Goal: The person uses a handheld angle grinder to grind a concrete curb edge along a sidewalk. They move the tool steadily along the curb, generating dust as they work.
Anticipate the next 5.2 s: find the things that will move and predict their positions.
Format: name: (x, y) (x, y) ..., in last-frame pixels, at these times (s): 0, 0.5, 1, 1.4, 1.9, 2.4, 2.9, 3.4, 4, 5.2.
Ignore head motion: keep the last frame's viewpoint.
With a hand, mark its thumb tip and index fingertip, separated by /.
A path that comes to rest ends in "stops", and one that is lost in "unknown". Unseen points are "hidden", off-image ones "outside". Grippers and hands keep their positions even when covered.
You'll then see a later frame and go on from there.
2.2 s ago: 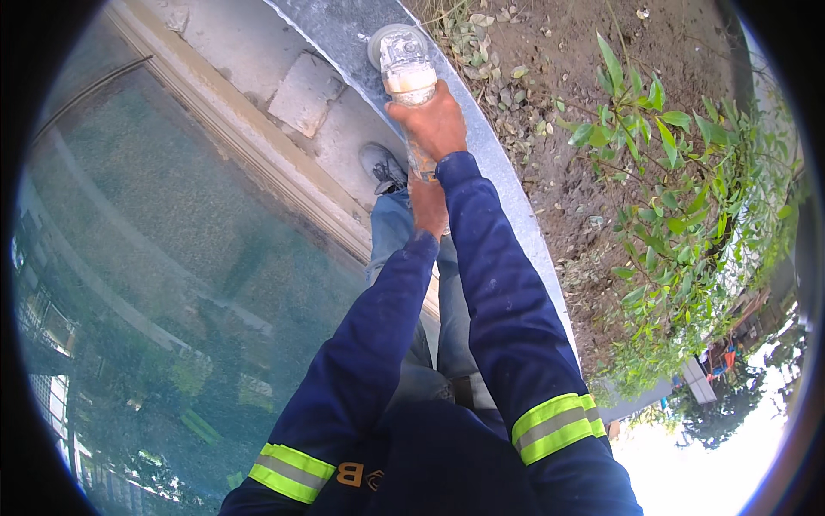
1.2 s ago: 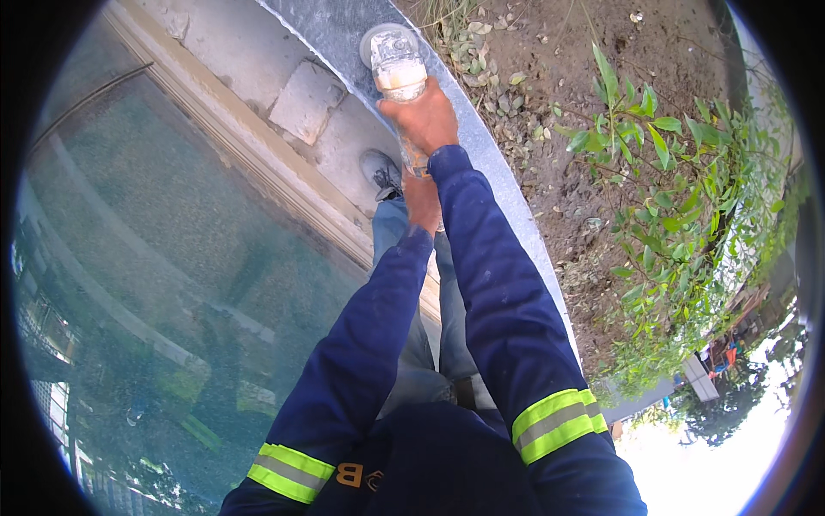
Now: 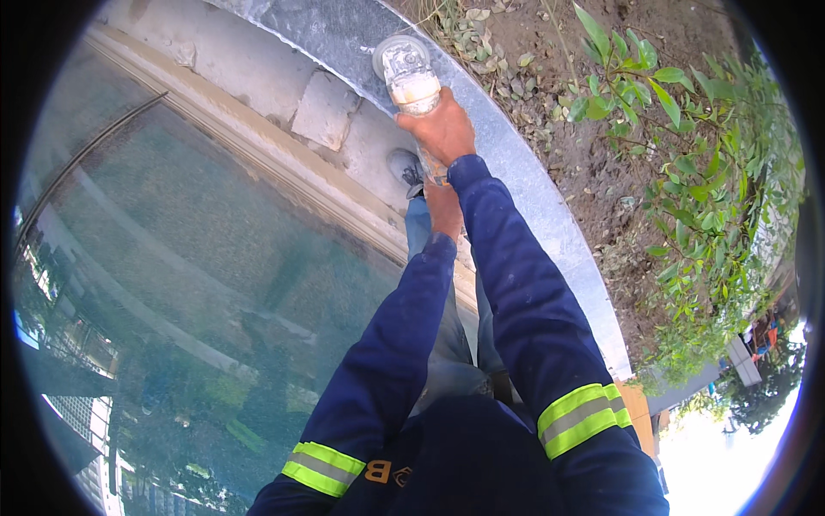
dusty corded angle grinder: (419, 103) (417, 102) (411, 104) (436, 103) (431, 108) (413, 110) (425, 114) (423, 110) (422, 110) (429, 118)
right hand: (399, 119)/(433, 100) (397, 118)/(432, 98) (392, 120)/(426, 98) (412, 115)/(447, 99) (407, 123)/(441, 105) (390, 126)/(427, 106) (402, 129)/(436, 109) (401, 125)/(435, 107) (402, 126)/(434, 104) (408, 134)/(441, 112)

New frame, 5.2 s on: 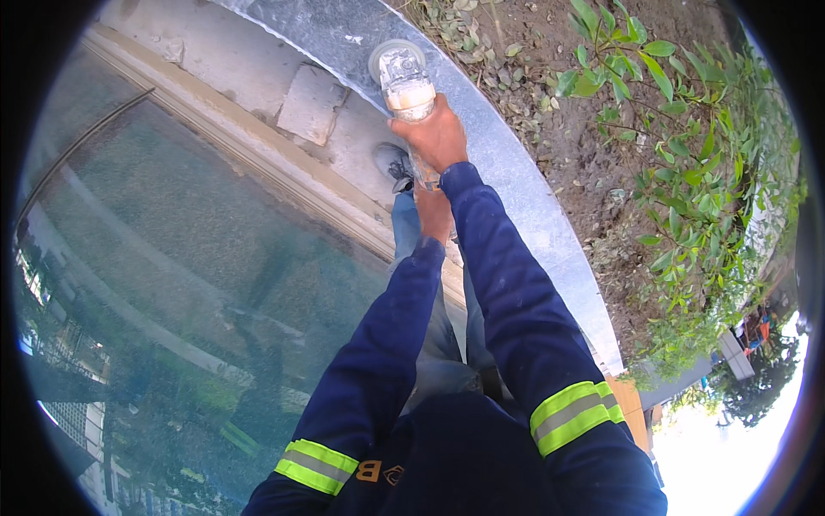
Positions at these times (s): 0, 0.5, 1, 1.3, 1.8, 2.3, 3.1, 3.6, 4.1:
dusty corded angle grinder: (414, 108) (418, 105) (420, 104) (432, 108) (437, 113) (438, 120) (445, 111) (450, 128) (428, 134)
left hand: (451, 178)/(436, 164) (455, 174)/(438, 162) (460, 172)/(441, 156) (463, 178)/(444, 162) (463, 186)/(447, 169) (466, 190)/(446, 176) (472, 188)/(451, 172) (475, 195)/(451, 176) (459, 199)/(433, 179)
right hand: (392, 123)/(426, 102) (395, 119)/(429, 99) (398, 119)/(432, 101) (406, 121)/(440, 104) (411, 126)/(444, 110) (414, 131)/(447, 116) (422, 121)/(453, 107) (424, 136)/(456, 121) (404, 145)/(437, 128)

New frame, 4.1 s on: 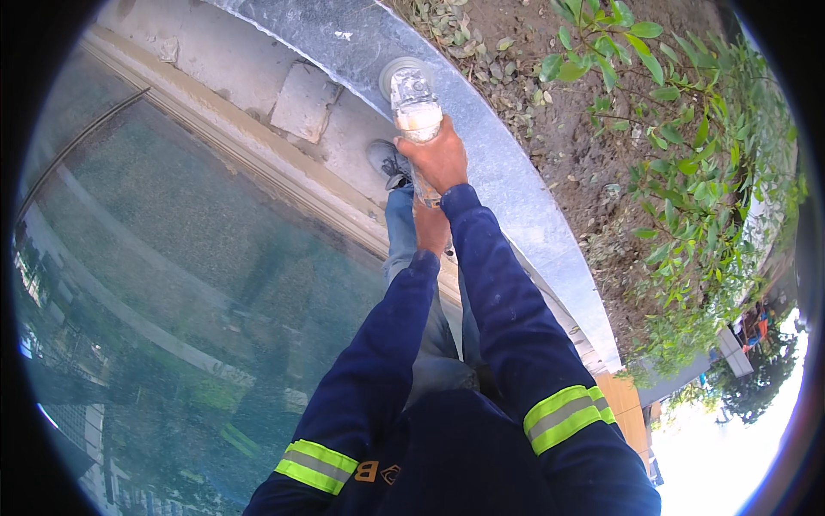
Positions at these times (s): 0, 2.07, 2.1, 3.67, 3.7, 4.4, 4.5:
dusty corded angle grinder: (420, 129) (426, 133) (431, 134) (438, 126) (443, 125) (430, 127) (431, 120)
left hand: (452, 194)/(427, 175) (448, 198)/(425, 181) (451, 201)/(428, 183) (455, 201)/(432, 184) (460, 201)/(438, 185) (467, 194)/(439, 181) (470, 185)/(445, 174)

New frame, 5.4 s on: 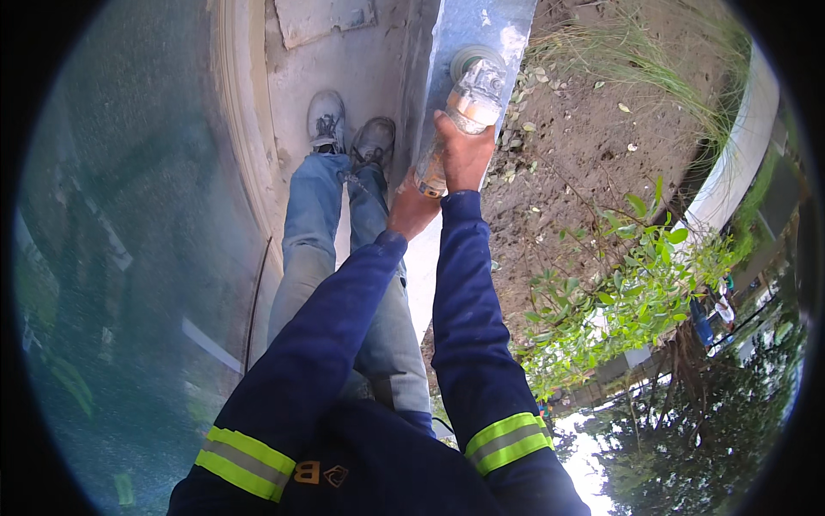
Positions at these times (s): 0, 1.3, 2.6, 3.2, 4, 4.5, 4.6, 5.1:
dusty corded angle grinder: (469, 119) (471, 116) (463, 128) (466, 119) (481, 104) (460, 138) (457, 139) (461, 132)
left hand: (447, 193)/(425, 170) (336, 289)/(294, 249) (314, 246)/(283, 211) (319, 250)/(289, 216) (305, 240)/(275, 208) (308, 241)/(279, 208) (308, 241)/(279, 208) (313, 246)/(285, 211)
right hand: (440, 115)/(468, 113) (441, 119)/(472, 107) (432, 132)/(465, 121) (436, 122)/(469, 114) (447, 103)/(479, 99) (430, 144)/(464, 132) (427, 144)/(461, 134) (432, 140)/(463, 126)

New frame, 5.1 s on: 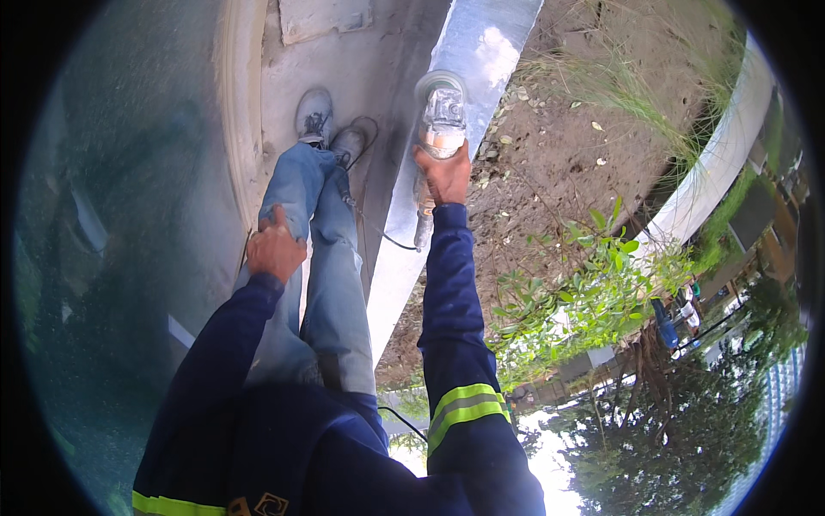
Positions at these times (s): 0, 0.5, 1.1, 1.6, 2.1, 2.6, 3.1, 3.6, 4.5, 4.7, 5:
dusty corded angle grinder: (443, 143) (445, 129) (452, 110) (455, 109) (442, 143) (447, 183) (491, 172) (460, 134) (480, 123) (465, 132) (488, 114)
right hand: (417, 149)/(445, 137) (419, 134)/(449, 125) (426, 118)/(454, 106) (429, 119)/(457, 107) (416, 152)/(444, 139) (423, 186)/(447, 176) (465, 176)/(496, 162) (433, 141)/(466, 127) (454, 129)/(480, 117) (440, 140)/(466, 124) (458, 117)/(484, 106)

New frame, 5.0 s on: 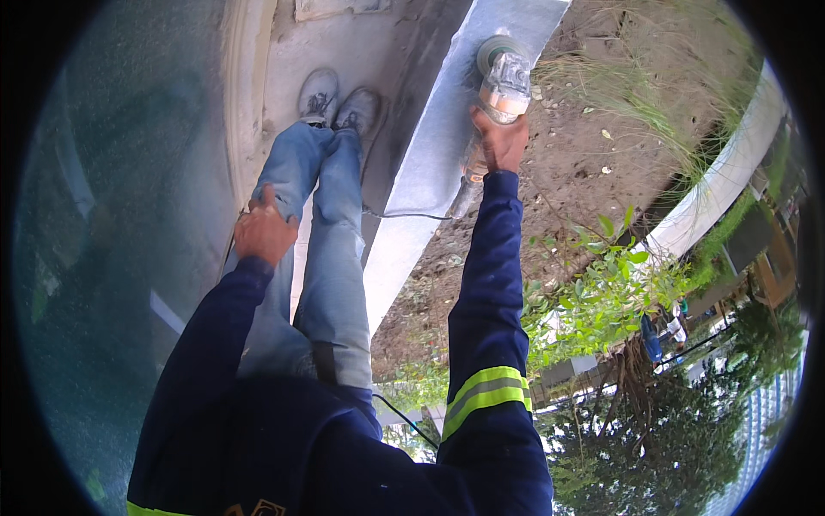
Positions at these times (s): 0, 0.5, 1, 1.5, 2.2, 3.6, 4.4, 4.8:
dusty corded angle grinder: (503, 108) (499, 100) (494, 98) (491, 99) (489, 100) (472, 110) (481, 96) (493, 85)
right hand: (471, 108)/(498, 100) (472, 102)/(498, 93) (466, 103)/(494, 93) (463, 103)/(493, 93) (465, 103)/(497, 97) (449, 113)/(480, 105) (457, 99)/(489, 94) (467, 85)/(498, 83)

